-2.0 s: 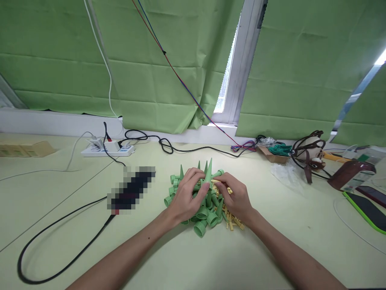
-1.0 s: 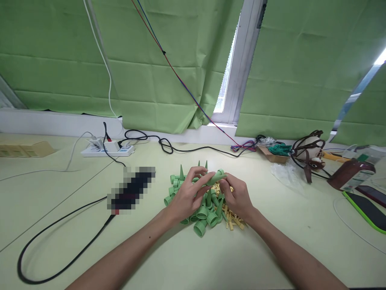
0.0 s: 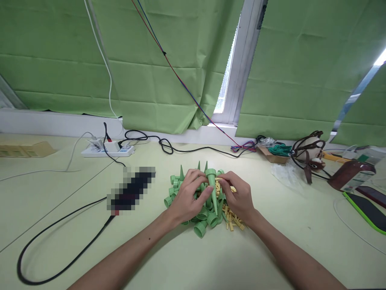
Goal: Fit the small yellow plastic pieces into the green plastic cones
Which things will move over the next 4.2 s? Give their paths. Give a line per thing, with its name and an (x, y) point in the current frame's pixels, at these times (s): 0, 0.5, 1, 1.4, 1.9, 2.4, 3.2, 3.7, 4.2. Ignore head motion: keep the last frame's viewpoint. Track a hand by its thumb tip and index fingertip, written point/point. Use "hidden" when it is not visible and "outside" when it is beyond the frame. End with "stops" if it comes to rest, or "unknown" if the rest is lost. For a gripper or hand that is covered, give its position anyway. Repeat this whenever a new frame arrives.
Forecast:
green plastic cone: (212, 185) (213, 186) (214, 179) (216, 182) (213, 179) (208, 174) (216, 180) (217, 185) (210, 180)
left hand: (211, 186)/(210, 188) (212, 190)/(212, 188) (207, 189)/(214, 183) (206, 187)/(219, 177) (201, 179)/(209, 172) (207, 185)/(210, 180) (208, 190)/(219, 175) (204, 184)/(217, 173) (202, 178)/(206, 169)
right hand: (222, 180)/(217, 183) (223, 179)/(218, 186) (223, 179)/(222, 192) (223, 179)/(222, 193) (223, 178)/(219, 186) (218, 183)/(213, 184) (221, 180)/(222, 193) (219, 178)/(218, 190) (218, 180)/(213, 181)

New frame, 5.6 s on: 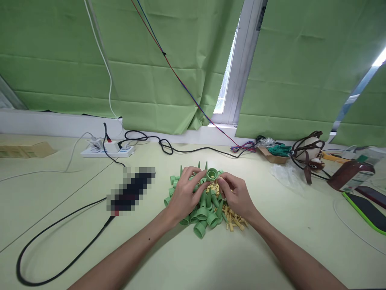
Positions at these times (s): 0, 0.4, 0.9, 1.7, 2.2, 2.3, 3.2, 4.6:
green plastic cone: (212, 175) (207, 178) (206, 174) (213, 183) (213, 177) (211, 178) (211, 177) (206, 178)
left hand: (207, 182)/(210, 175) (200, 175)/(202, 189) (207, 181)/(209, 185) (206, 187)/(216, 177) (203, 180)/(206, 179) (203, 180)/(205, 187) (207, 186)/(212, 183) (205, 176)/(204, 187)
right hand: (219, 179)/(218, 188) (218, 182)/(211, 181) (217, 183)/(211, 185) (219, 184)/(216, 190) (222, 178)/(218, 182) (222, 178)/(217, 181) (221, 181)/(217, 188) (217, 183)/(210, 181)

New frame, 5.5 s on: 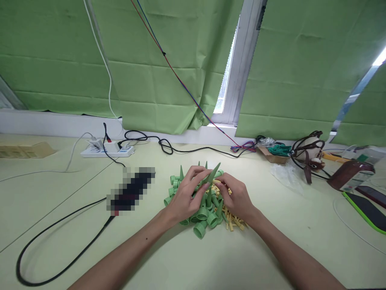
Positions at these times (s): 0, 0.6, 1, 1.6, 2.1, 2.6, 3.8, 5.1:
left hand: (206, 185)/(215, 173) (205, 186)/(214, 178) (202, 176)/(205, 188) (209, 184)/(209, 185) (207, 184)/(211, 180) (204, 182)/(209, 178) (204, 177)/(203, 190) (201, 183)/(213, 177)

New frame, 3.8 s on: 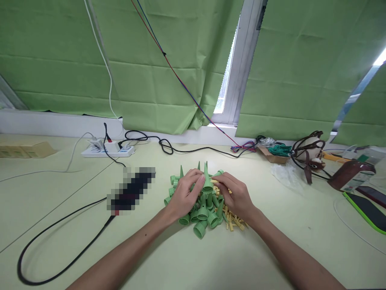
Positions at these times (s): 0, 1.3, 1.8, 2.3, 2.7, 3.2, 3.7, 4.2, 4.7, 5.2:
left hand: (204, 177)/(203, 190) (202, 182)/(213, 177) (205, 179)/(201, 191) (209, 182)/(206, 189) (209, 185)/(209, 185) (207, 186)/(211, 182) (204, 181)/(213, 173) (203, 174)/(203, 188) (208, 182)/(209, 184) (208, 186)/(217, 175)
right hand: (218, 183)/(211, 182) (219, 182)/(215, 187) (219, 181)/(212, 179) (220, 181)/(212, 177) (221, 181)/(213, 179) (220, 181)/(216, 184) (219, 182)/(214, 186) (218, 182)/(210, 178) (218, 182)/(212, 183) (220, 181)/(217, 187)

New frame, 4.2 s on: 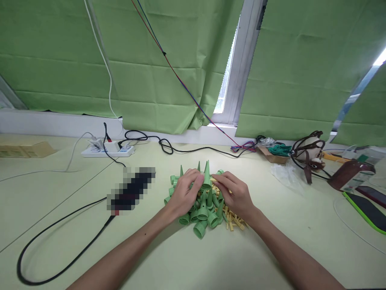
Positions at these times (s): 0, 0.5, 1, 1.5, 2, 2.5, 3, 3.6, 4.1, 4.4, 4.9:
green plastic cone: (207, 177) (208, 173) (212, 174) (217, 183) (209, 180) (209, 183) (211, 178) (211, 175) (209, 176) (206, 178) (206, 178)
left hand: (203, 174)/(203, 188) (208, 182)/(209, 184) (208, 186)/(217, 175) (201, 187)/(219, 176) (202, 176)/(201, 187) (209, 182)/(207, 188) (207, 184)/(208, 185) (207, 182)/(208, 186) (208, 180)/(208, 187) (209, 177)/(214, 182) (209, 176)/(215, 176)
right hand: (218, 182)/(210, 178) (219, 182)/(212, 183) (220, 181)/(217, 187) (220, 181)/(219, 191) (219, 179)/(215, 182) (220, 181)/(214, 183) (219, 181)/(217, 189) (217, 179)/(215, 188) (218, 180)/(216, 190) (219, 178)/(212, 182) (218, 180)/(208, 171)

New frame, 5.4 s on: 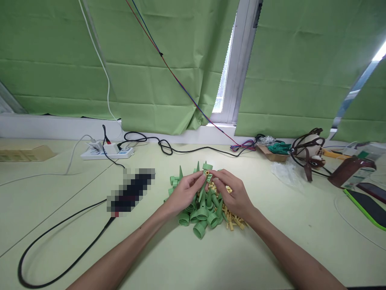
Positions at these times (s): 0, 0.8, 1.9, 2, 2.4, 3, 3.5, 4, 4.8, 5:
green plastic cone: (204, 178) (204, 177) (204, 173) (202, 171) (199, 171) hidden hidden hidden hidden hidden
left hand: (207, 174)/(209, 187) (209, 177)/(214, 181) (208, 177)/(209, 181) (207, 176)/(207, 176) (204, 176)/(197, 164) (204, 185)/(202, 177) (201, 182)/(203, 181) (201, 182)/(203, 182) (202, 181)/(209, 173) (203, 182)/(210, 176)
right hand: (217, 180)/(206, 171) (216, 182)/(205, 173) (217, 180)/(208, 174) (220, 177)/(211, 172) (225, 171)/(218, 168) (218, 179)/(217, 182) (217, 181)/(218, 184) (218, 181)/(218, 186) (212, 176)/(211, 179) (211, 178)/(209, 181)

